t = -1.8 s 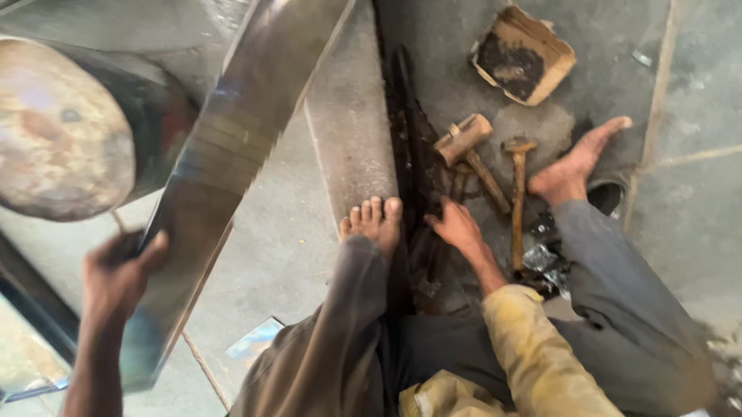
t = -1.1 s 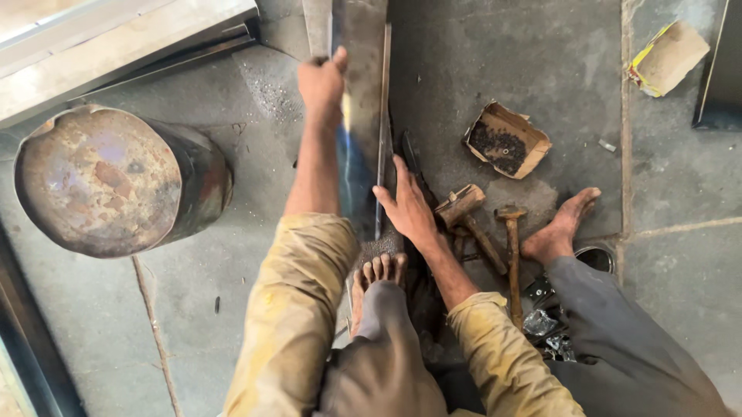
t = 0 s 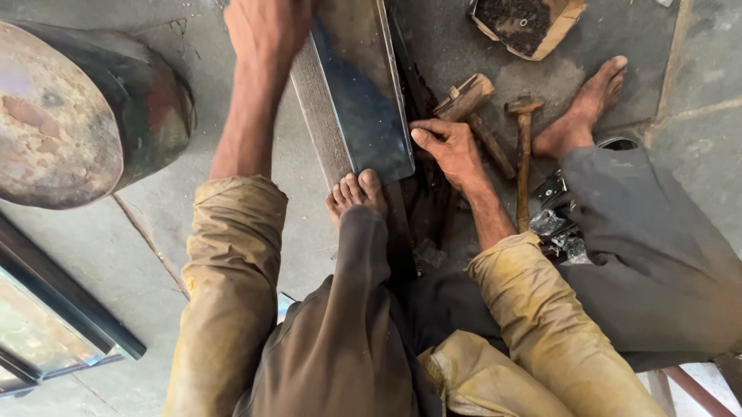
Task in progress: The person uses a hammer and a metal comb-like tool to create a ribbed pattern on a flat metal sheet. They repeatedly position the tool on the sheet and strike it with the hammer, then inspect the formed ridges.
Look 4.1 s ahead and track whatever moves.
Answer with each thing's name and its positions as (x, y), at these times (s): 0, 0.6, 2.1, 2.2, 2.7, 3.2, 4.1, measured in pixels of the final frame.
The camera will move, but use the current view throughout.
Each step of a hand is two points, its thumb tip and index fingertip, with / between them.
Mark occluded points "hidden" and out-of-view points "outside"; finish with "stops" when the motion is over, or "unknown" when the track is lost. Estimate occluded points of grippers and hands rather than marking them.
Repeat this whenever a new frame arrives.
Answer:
long ribbed metal sheet: (345, 35) (352, 54) (356, 61) (357, 62) (359, 74) (361, 78) (362, 62)
left hand: outside (414, 112)/(388, 128) (419, 136)/(399, 138) (420, 138)/(401, 137) (418, 137)/(398, 138) (416, 133)/(397, 139) (416, 138)/(407, 129)
right hand: (413, 134)/(412, 126) (416, 144)/(416, 135) (413, 151)/(405, 145) (417, 150)/(410, 144) (417, 152)/(417, 142) (413, 151)/(420, 146) (418, 147)/(416, 136)

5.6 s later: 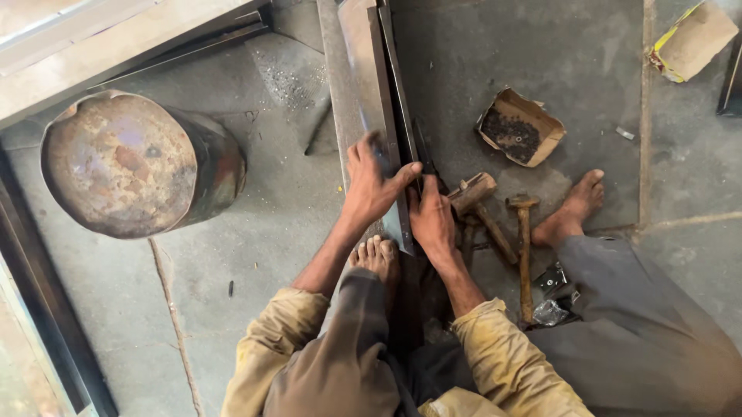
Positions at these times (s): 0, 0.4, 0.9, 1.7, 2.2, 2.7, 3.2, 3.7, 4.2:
long ribbed metal sheet: (364, 46) (361, 70) (361, 3) outside (339, 30) (343, 103) (379, 115) (384, 118) (389, 121)
short folded metal channel: (398, 98) (386, 104) (395, 86) (434, 110) (459, 132) hidden hidden hidden hidden
metal hammer with wooden handle: (524, 247) (524, 247) (524, 247) (524, 247) (524, 247) (527, 235) (511, 238) (371, 130) (353, 142)
left hand: (415, 167)/(378, 133) (364, 168)/(362, 139) (367, 140)/(366, 116) (352, 143)/(347, 119) (290, 171)/(277, 147) (224, 145)/(198, 135) (354, 133)/(329, 74) unknown
right hand: (412, 185)/(421, 179) (407, 169)/(418, 164) (415, 154)/(425, 156) (447, 170)/(430, 169) (464, 177)/(468, 173) (517, 234)/(540, 231) (505, 247)/(510, 249) (409, 175)/(420, 134) (404, 183)/(393, 148)

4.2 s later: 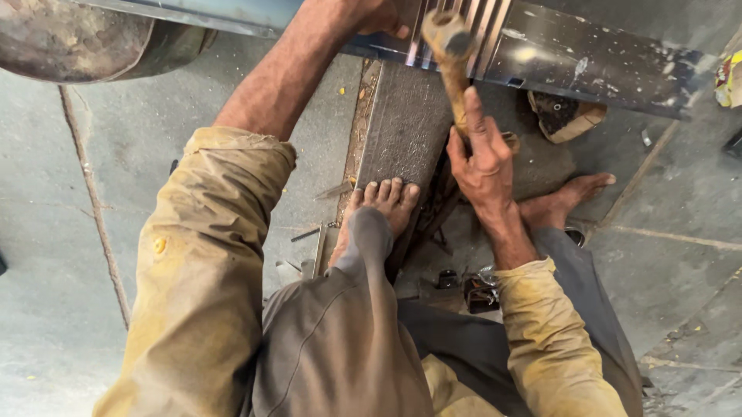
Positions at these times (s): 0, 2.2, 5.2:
long ribbed metal sheet: (454, 35) (426, 36) hidden
metal hammer with wooden handle: (454, 75) (488, 87) (478, 111)
left hand: (403, 29)/(386, 8) (381, 35)/(366, 17) unknown
right hand: (453, 133)/(472, 90) (467, 148)/(496, 109) (462, 161)/(488, 123)

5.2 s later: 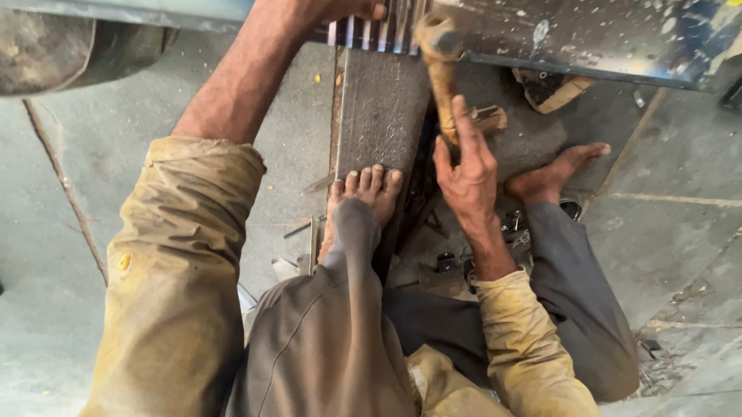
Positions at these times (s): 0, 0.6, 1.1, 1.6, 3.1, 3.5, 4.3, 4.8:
long ribbed metal sheet: hidden hidden (385, 49) (398, 34) (457, 129) (458, 123) (388, 46) (382, 48)
metal hammer with wooden handle: (442, 81) (520, 186) (526, 199) stops
rusty double-rod forming tool: hidden hidden hidden hidden hidden hidden outside (421, 46)
right hand: (442, 138)/(464, 94) (503, 208)/(525, 189) (411, 189)/(439, 177) (388, 123)/(383, 123) (432, 272)/(448, 291) (468, 270)/(489, 270) (392, 84)/(437, 41) (447, 93)/(443, 79)

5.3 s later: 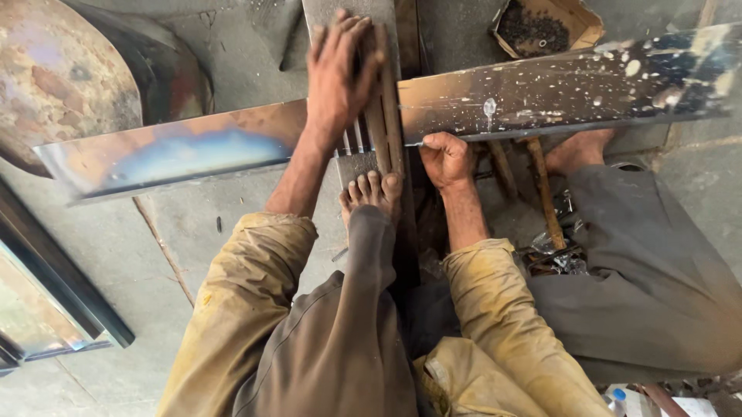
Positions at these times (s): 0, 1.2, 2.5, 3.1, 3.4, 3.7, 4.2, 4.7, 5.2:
long ribbed metal sheet: (357, 125) (342, 132) (317, 69) (327, 63) (320, 62) (369, 59) (344, 117) (352, 123) (335, 135)
rusty double-rod forming tool: (383, 104) (384, 48) (389, 29) (375, 42) (375, 42) (378, 65) (382, 101) (382, 105) (381, 57)
left hand: (386, 64)/(364, 24) (403, 162)/(408, 125) outside/(237, 17) outside/(237, 17) (262, 77)/(261, 75) (411, 115)/(407, 81) (393, 83)/(353, 22) (379, 51)/(359, 32) (376, 46)/(357, 30)
right hand: (434, 140)/(433, 132) (382, 156)/(422, 94) (370, 95)/(399, 35) (445, 78)/(444, 71) (432, 77)/(450, 56) (428, 78)/(451, 58) (434, 129)/(442, 103) (422, 137)/(428, 122) (378, 147)/(397, 106)

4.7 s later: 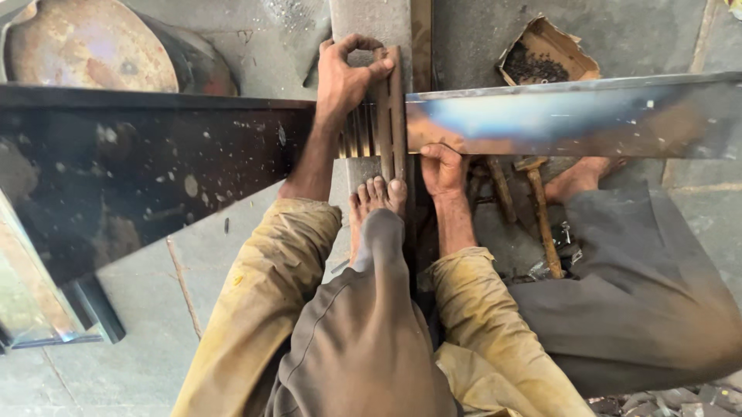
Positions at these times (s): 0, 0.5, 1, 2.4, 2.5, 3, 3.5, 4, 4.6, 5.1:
long ribbed metal sheet: (362, 130) (346, 137) (341, 136) (605, 248) (602, 278) (556, 329) (532, 338) (520, 300) (524, 271) (513, 278)
rusty double-rod forming tool: (391, 116) (392, 73) (382, 83) hidden hidden hidden hidden hidden hidden hidden
left hand: (392, 65)/(375, 48) (389, 61)/(373, 46) (403, 190)/(398, 129) (504, 194)/(498, 214) (522, 229)/(497, 211) (589, 332)/(607, 302) (550, 327)/(571, 303) (551, 291)/(573, 242) (552, 155)/(546, 187) (565, 165)/(567, 195)
right hand: (426, 150)/(432, 137) (384, 152)/(404, 115) (398, 160)/(415, 111) outside outside (721, 299)/(636, 218) (660, 291)/(586, 230) (634, 258)/(595, 217) (551, 256)/(546, 227) (522, 244)/(526, 236)

